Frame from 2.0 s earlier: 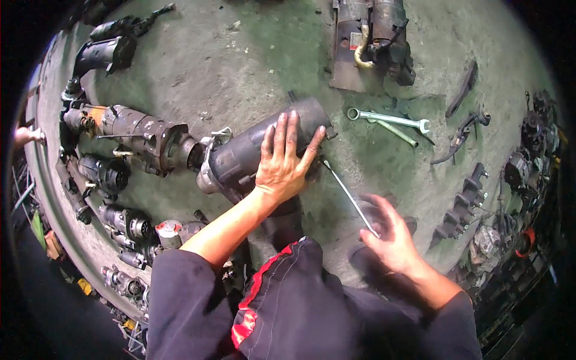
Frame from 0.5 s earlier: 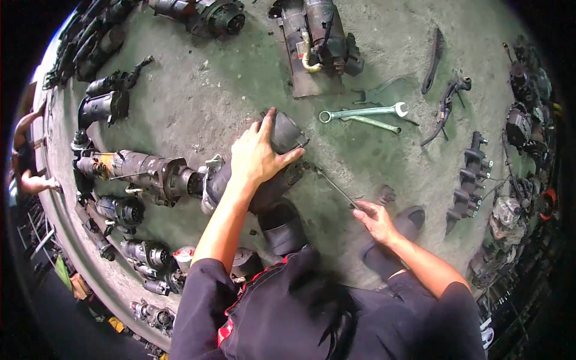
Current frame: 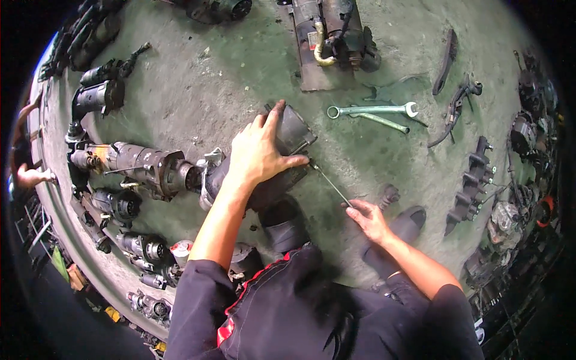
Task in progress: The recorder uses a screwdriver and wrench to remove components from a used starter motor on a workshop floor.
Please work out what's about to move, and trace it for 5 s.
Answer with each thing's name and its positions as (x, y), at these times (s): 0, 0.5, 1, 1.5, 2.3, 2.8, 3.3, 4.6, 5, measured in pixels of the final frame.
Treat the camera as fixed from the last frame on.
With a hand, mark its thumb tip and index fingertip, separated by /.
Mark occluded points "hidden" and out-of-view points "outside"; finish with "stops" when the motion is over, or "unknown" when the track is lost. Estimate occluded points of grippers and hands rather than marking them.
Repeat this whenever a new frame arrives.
long silver wrench: (333, 187) (338, 195) (358, 156) (335, 186) (337, 190) (356, 188) (341, 187) (357, 181) (349, 186)
left hand: (302, 157)/(276, 102) (290, 169)/(275, 108) (289, 166)/(273, 105) (288, 165)/(275, 106) (291, 164)/(277, 107) (291, 166)/(275, 109) (292, 164)/(275, 108) (297, 159)/(275, 112) (300, 157)/(279, 109)
right hand: (346, 211)/(344, 204) (349, 224)/(347, 202) (382, 202)/(381, 171) (344, 209)/(349, 203) (352, 218)/(345, 214) (379, 225)/(372, 211) (355, 206)/(357, 210) (371, 223)/(363, 193) (371, 213)/(373, 202)

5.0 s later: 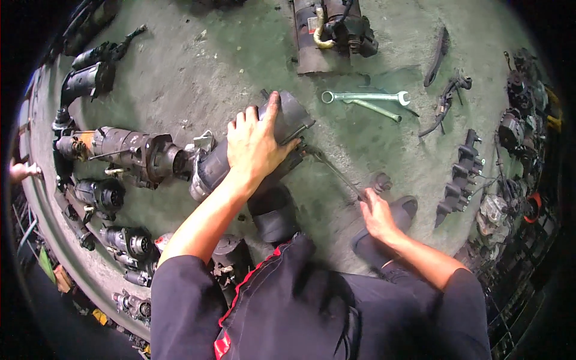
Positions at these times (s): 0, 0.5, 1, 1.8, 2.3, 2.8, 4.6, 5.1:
long silver wrench: (340, 175) (331, 173) (334, 175) (330, 173) (335, 178) (360, 161) (334, 180) (337, 189)
left hand: (293, 143)/(273, 93) (289, 140)/(269, 90) (285, 141)/(268, 87) (304, 182)/(308, 124) (294, 163)/(301, 133) (293, 160)/(301, 126) (293, 153)/(304, 126) (290, 166)/(293, 99)
right hand: (363, 202)/(364, 192) (348, 201)/(347, 190) (348, 204)/(346, 193) (346, 196)/(346, 190) (358, 215)/(350, 191) (394, 195)/(385, 177) (340, 193)/(340, 200) (357, 217)/(357, 207)

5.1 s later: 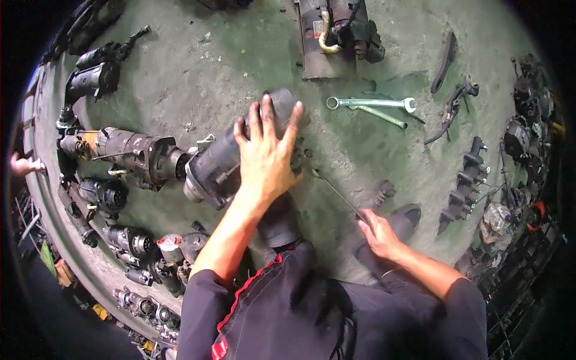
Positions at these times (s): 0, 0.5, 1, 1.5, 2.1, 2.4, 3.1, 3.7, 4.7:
large dark gray starter motor: (245, 151) (244, 149) (243, 146) (249, 151) (253, 153) (246, 137) (236, 133) (237, 133) (253, 141)
long silver wrench: (341, 195) (326, 177) (324, 167) (341, 179) (378, 188) (337, 182) (314, 152) (320, 152) (353, 161)
right hand: (360, 224)/(361, 214) (343, 211)/(342, 201) (343, 198)/(339, 192) (361, 210)/(354, 206) (400, 214)/(396, 202) (361, 209)/(356, 198) (341, 182)/(331, 170) (348, 181)/(340, 171) (372, 183)/(359, 172)

